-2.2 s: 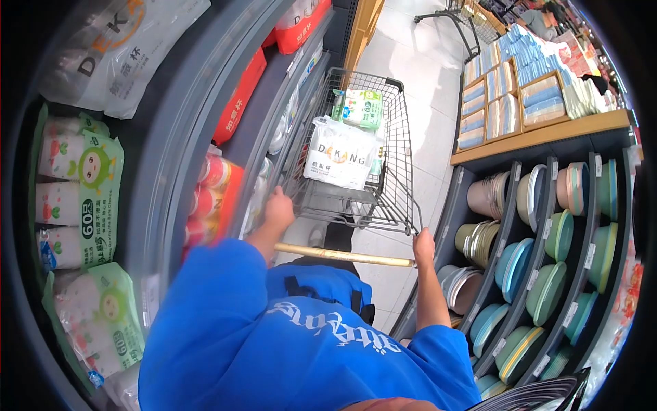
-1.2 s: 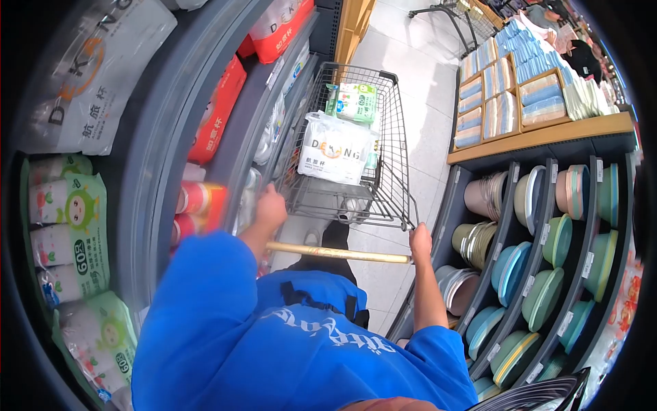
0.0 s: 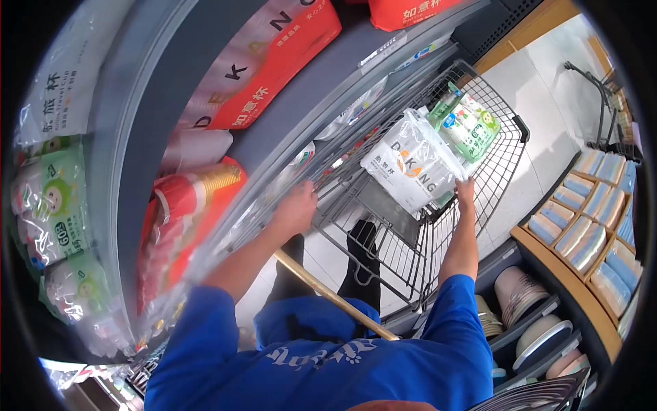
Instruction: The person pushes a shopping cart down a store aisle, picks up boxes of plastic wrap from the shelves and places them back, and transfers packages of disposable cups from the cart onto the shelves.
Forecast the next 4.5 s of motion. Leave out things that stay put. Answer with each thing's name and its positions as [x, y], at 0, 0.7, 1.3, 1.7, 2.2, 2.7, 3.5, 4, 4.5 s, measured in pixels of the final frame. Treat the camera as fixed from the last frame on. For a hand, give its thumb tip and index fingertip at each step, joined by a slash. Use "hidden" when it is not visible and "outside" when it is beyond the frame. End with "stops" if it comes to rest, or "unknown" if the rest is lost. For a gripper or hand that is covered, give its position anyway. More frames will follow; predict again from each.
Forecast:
wire shopping cart: [406, 195] [427, 219] outside stops
white DEKANG pack of disposable cups: [413, 164] [452, 290] outside [359, 317] [360, 355] [408, 353] [394, 367] [356, 390] [439, 372]
left hand: [304, 209]/[306, 200] [320, 242]/[326, 205] outside [135, 343]/[120, 266] [202, 317]/[270, 307] [311, 350]/[358, 336] [214, 391]/[267, 364] outside/[311, 393] [296, 406]/[300, 371]
right hand: [456, 177]/[464, 175] [496, 330]/[502, 323] [474, 403]/[478, 393] [449, 402]/[451, 384] [391, 386]/[381, 358] [439, 408]/[454, 384] outside [374, 404]/outside [406, 408]/[441, 377]

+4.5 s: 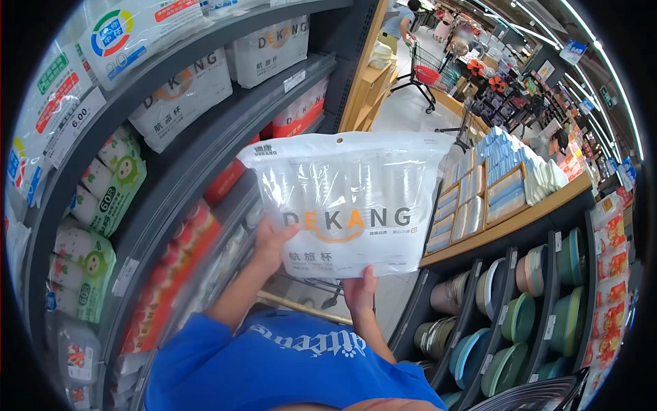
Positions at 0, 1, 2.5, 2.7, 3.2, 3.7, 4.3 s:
wire shopping cart: [313, 293] [313, 293] [313, 293] [313, 293] [313, 293] [313, 293] [340, 238]
white DEKANG pack of disposable cups: [344, 206] [192, 102] stops
left hand: [297, 227]/[291, 208] [169, 122]/[145, 111] [187, 329]/[182, 271] [180, 359]/[168, 325] [243, 311]/[220, 268] [264, 264]/[263, 241] [265, 273]/[261, 252]
right hand: [367, 265]/[370, 245] [335, 272]/[337, 263] [468, 308]/[468, 251] [478, 338]/[475, 297] [497, 337]/[477, 329] [365, 301]/[383, 280] [368, 307]/[374, 304]

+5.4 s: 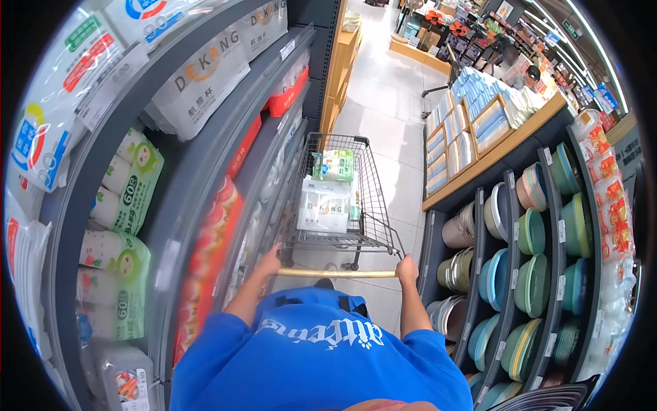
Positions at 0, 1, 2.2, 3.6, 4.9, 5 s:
wire shopping cart: [339, 206] [315, 272] [296, 371] outside outside outside
left hand: [275, 261]/[280, 243] [257, 310]/[257, 291] [249, 363]/[248, 352] [241, 401]/[237, 392] outside outside
right hand: [404, 262]/[405, 260] [370, 311]/[385, 304] [349, 375]/[359, 370] outside/[344, 410] outside outside

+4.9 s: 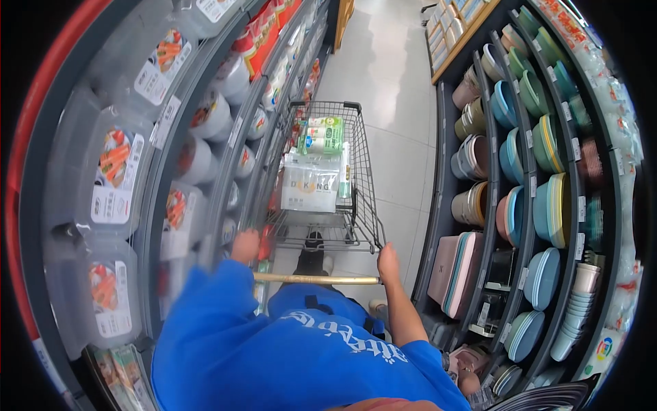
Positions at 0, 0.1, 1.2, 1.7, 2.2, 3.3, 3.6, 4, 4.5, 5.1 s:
wire shopping cart: [323, 185] [320, 192] [308, 245] [303, 270] [301, 282] [300, 284] [292, 287] [294, 306] stops
white and green roll of plastic wrap: [345, 173] [345, 173] [345, 173] [345, 173] [345, 173] [345, 173] [320, 267] [290, 339] [278, 384] [261, 402]
left hand: [258, 243]/[253, 238] [256, 249]/[252, 242] [252, 315]/[250, 308] [251, 337]/[250, 332] [250, 349]/[247, 341] [247, 352]/[245, 346] [246, 354]/[244, 349] [261, 365]/[253, 348] outside/[231, 409] outside
right hand: [385, 251]/[387, 250] [384, 254]/[385, 256] [379, 313]/[382, 312] [372, 337]/[379, 333] [364, 349]/[370, 343] [322, 270]/[331, 264] [315, 275]/[316, 273] [299, 361]/[295, 354] [315, 408]/[313, 396] outside

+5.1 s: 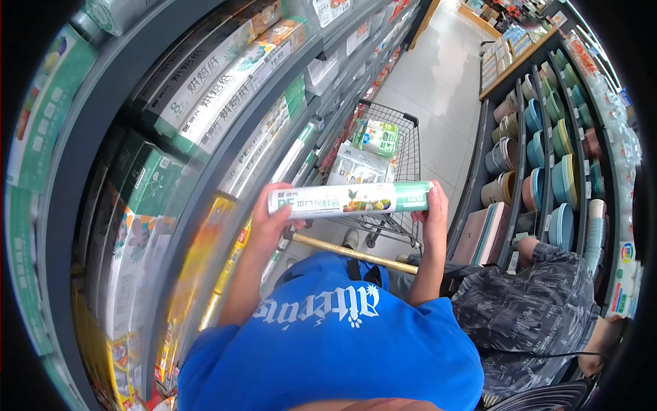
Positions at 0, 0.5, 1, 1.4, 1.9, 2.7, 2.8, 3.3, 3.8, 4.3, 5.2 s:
wire shopping cart: [370, 175] [370, 175] [370, 175] [370, 175] [370, 175] [373, 179] [373, 179] [372, 178] [375, 170] [376, 171] [379, 165]
white and green roll of plastic wrap: [351, 199] [365, 214] [368, 216] [330, 188] [283, 162] [289, 158] stops
left hand: [287, 203]/[289, 186] [309, 214]/[313, 222] [324, 239]/[314, 226] [307, 221]/[296, 210] [265, 190]/[253, 188] [280, 185]/[267, 183] [286, 194]/[266, 182] [307, 213]/[309, 196] [317, 198]/[317, 185] [318, 197]/[318, 184] [322, 188]/[322, 178]
right hand: [434, 185]/[419, 187] [437, 196]/[425, 197] [436, 193]/[423, 194] [389, 206]/[395, 193] [389, 210]/[393, 199] [418, 246]/[431, 239] [417, 251]/[429, 249] [418, 246]/[425, 248] [426, 234]/[428, 236] [423, 232]/[433, 224] [431, 231]/[438, 228]

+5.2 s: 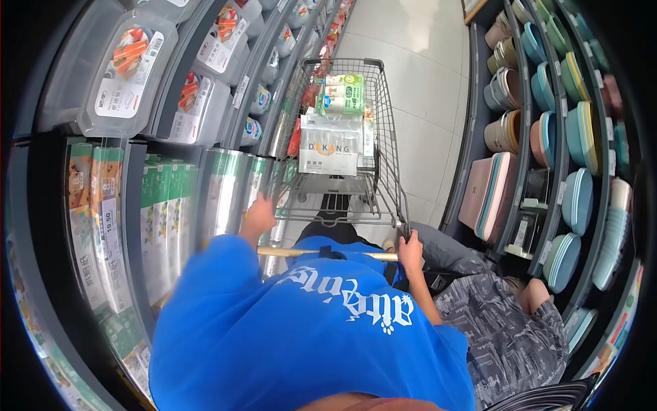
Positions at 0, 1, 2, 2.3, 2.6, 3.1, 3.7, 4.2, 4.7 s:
wire shopping cart: [339, 152] [342, 126] [350, 78] [351, 60] [355, 52] [366, 34] [374, 18] [379, 7] outside
left hand: [268, 217]/[267, 204] [269, 182]/[268, 171] [286, 118]/[285, 109] [294, 96]/[292, 89] [301, 81]/[299, 75] [312, 59]/[309, 52] [325, 36]/[319, 30] [327, 19]/[325, 17] [338, 3]/[334, 0]
right hand: [402, 238]/[412, 230] [406, 211]/[411, 207] [427, 142]/[429, 146] [433, 118]/[435, 122] [436, 101]/[439, 104] [438, 78]/[442, 82] [437, 57]/[440, 61] [434, 34]/[438, 39] [435, 16]/[439, 21]

